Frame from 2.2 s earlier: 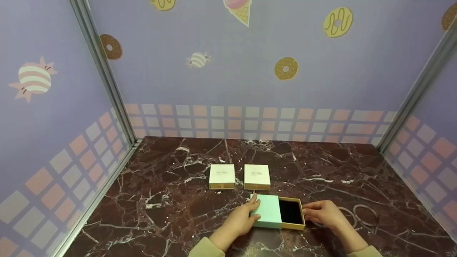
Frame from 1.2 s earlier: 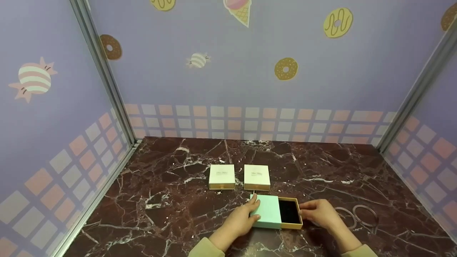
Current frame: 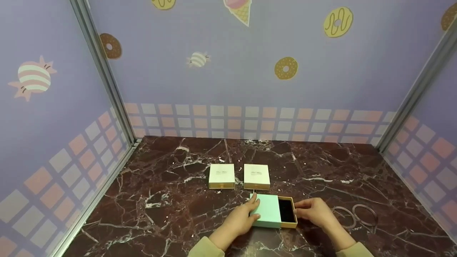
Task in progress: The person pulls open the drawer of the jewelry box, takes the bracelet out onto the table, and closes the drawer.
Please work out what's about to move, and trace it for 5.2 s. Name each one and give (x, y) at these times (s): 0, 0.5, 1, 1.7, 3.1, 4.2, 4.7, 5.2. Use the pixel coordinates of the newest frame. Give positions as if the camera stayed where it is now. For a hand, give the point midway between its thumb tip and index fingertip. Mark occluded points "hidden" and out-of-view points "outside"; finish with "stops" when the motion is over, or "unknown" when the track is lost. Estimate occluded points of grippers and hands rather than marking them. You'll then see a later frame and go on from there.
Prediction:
right hand: (290, 207) (287, 207) (285, 207) (282, 206) (277, 206) (276, 206) (277, 198) (272, 194)

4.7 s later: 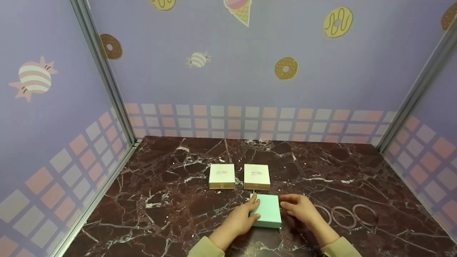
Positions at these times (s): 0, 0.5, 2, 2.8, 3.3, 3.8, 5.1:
mint green jewelry box with sliding drawer: (266, 211) (266, 211) (268, 210) (266, 212) (267, 211) (277, 205) (291, 194)
left hand: (258, 204) (260, 208) (249, 201) (252, 202) (254, 203) (263, 196) (277, 184)
right hand: (277, 198) (272, 194) (275, 207) (274, 207) (276, 205) (287, 200) (300, 188)

